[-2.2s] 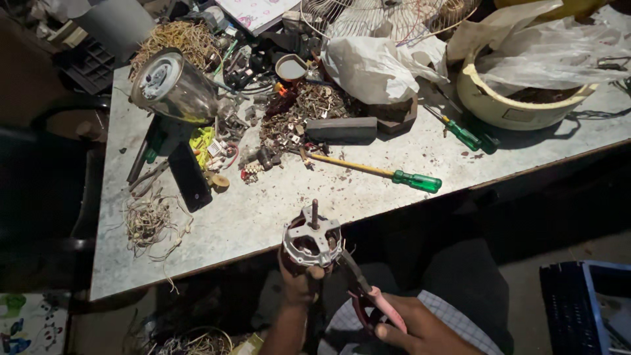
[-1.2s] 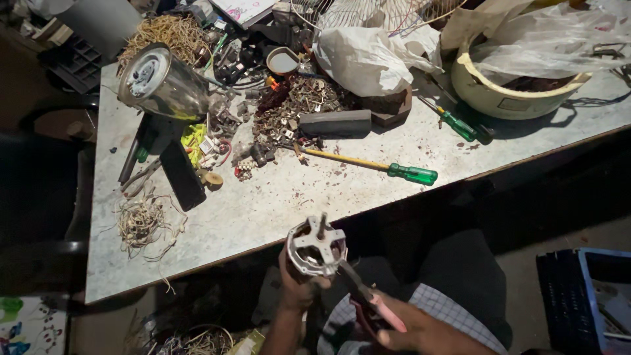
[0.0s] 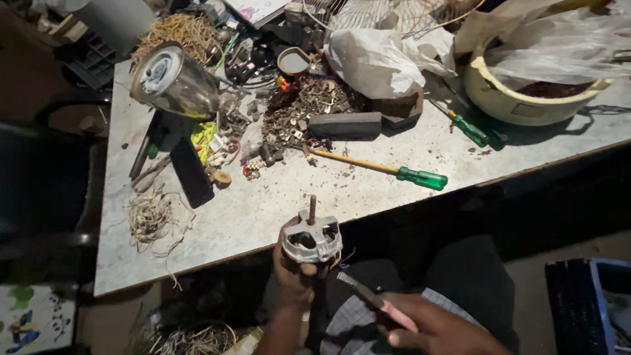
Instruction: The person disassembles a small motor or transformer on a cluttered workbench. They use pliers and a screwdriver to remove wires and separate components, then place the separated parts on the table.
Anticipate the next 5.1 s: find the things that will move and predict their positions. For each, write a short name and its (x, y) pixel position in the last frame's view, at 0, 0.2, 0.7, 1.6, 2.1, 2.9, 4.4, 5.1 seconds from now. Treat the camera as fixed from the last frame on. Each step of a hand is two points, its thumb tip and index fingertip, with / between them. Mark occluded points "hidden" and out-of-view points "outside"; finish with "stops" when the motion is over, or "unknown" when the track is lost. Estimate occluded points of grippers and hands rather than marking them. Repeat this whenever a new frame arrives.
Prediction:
pliers with pink-red handles: (380, 303) (438, 265) (373, 265) (392, 260) (387, 259) (415, 214) (383, 188) (394, 189)
motor core with copper windings and shaft: (310, 254) (307, 254) (306, 253) (305, 215) (297, 198) (314, 160) (308, 157) (321, 160)
round aluminium motor end cover: (313, 239) (310, 238) (308, 240) (325, 202) (323, 198) (334, 178) (320, 197) (327, 197)
left hand: (306, 268)/(304, 220) (298, 270)/(303, 220) (296, 273)/(296, 225) (328, 233)/(287, 195) (314, 220)/(280, 172) (323, 177)/(308, 135) (317, 143)/(313, 139) (322, 136)/(316, 137)
right hand: (393, 331)/(381, 299) (412, 285)/(407, 255) (391, 281)/(380, 248) (388, 287)/(389, 257) (384, 287)/(385, 257) (432, 219)/(430, 188) (415, 197)/(421, 166) (424, 198)/(431, 179)

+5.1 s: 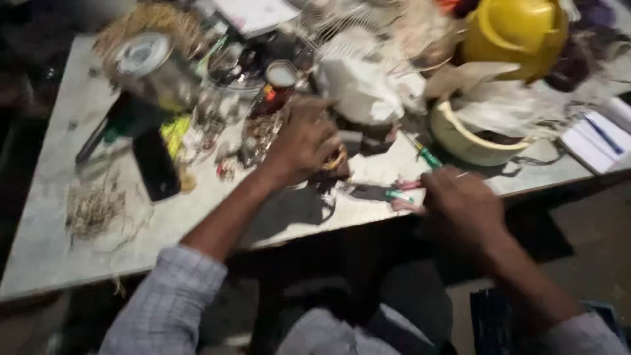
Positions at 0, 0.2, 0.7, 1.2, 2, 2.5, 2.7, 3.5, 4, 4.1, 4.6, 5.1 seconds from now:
pliers with pink-red handles: (390, 194) (453, 201) (390, 201) (399, 194) (452, 167) (504, 165) (367, 210) (408, 210) (376, 206) (386, 192) (443, 185) (468, 180)
motor core with copper windings and shaft: (327, 161) (336, 157) (326, 158) (335, 169) (329, 163) (316, 158) (328, 163) (343, 157) (336, 162) (339, 165) (318, 157) (319, 162)
round aluminium motor end cover: (329, 195) (334, 189) (329, 184) (336, 192) (330, 189) (325, 179) (332, 187) (344, 179) (339, 189) (342, 185) (325, 179) (327, 185)
left hand: (334, 138)/(325, 139) (343, 136)/(333, 134) (331, 144)/(335, 138) (338, 144)/(334, 149) (330, 142)/(325, 149) (306, 138)/(305, 130) (320, 140)/(320, 131) (342, 140)/(339, 143) (340, 141)/(335, 141) (339, 142)/(335, 144) (310, 137)/(310, 128) (314, 138)/(310, 147)
right hand: (415, 204)/(425, 187) (406, 195)/(422, 181) (388, 248)/(395, 217) (386, 236)/(396, 210) (425, 220)/(434, 197) (449, 217)/(462, 193) (371, 236)/(375, 225) (386, 239)/(393, 228) (367, 230)/(369, 217) (383, 227)/(375, 223) (431, 232)/(410, 234) (424, 233)/(404, 233)

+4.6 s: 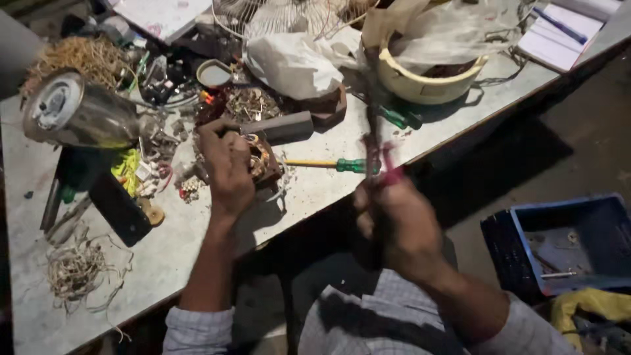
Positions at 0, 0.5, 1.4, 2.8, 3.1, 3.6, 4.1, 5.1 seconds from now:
pliers with pink-red handles: (380, 158) (407, 144) (346, 156) (343, 145) (343, 145) (343, 145) (343, 145) (358, 136)
motor core with copper windings and shaft: (258, 161) (263, 165) (226, 169) (211, 220) (212, 226) stops
round aluminium motor end cover: (275, 179) (280, 184) (280, 187) (273, 188) (280, 190) (277, 218) (275, 242) (278, 222)
small toothed metal washer: hidden hidden hidden hidden (286, 191) (279, 222) (275, 247) hidden
left hand: (240, 144)/(240, 134) (246, 143)/(249, 153) (192, 154)/(212, 145) (173, 218)/(168, 215) (187, 223)/(181, 218) (237, 261)/(232, 221) (244, 248)/(265, 216) (258, 225)/(271, 203)
right hand: (385, 207)/(369, 213) (384, 208)/(366, 213) (361, 183)/(372, 168) (275, 214)/(281, 177) (286, 220)/(286, 172) (289, 258)/(278, 207) (289, 282)/(276, 235) (367, 141)/(361, 116)

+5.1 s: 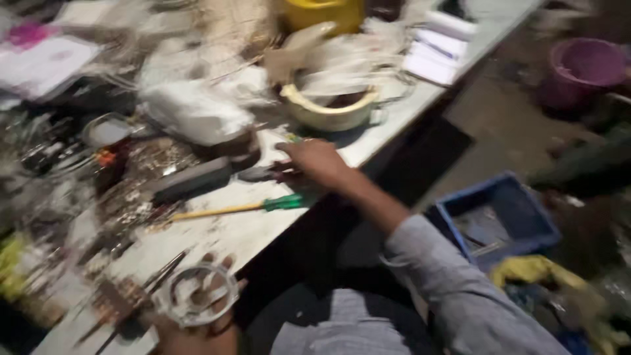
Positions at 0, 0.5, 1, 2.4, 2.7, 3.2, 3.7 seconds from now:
pliers with pink-red handles: (280, 173) (383, 182) (293, 295) (297, 310) (316, 282) (285, 187) (304, 248)
round aluminium motor end cover: (200, 294) (234, 262) (226, 278) (249, 282) (221, 289) (200, 287) (199, 285)
small toothed metal washer: hidden hidden (237, 281) hidden (270, 251) (265, 218) (260, 183)
left hand: (175, 305)/(192, 267) (206, 276)/(228, 249) (195, 288)/(226, 250) (231, 283)/(256, 252) (194, 288)/(224, 257) (156, 286)/(199, 254) (167, 278)/(198, 248)
right hand: (292, 173)/(281, 149) (366, 208)/(351, 188) (302, 316)/(307, 307) (295, 342)/(300, 336) (309, 308)/(316, 299) (304, 191)/(300, 171) (319, 262)/(305, 236)

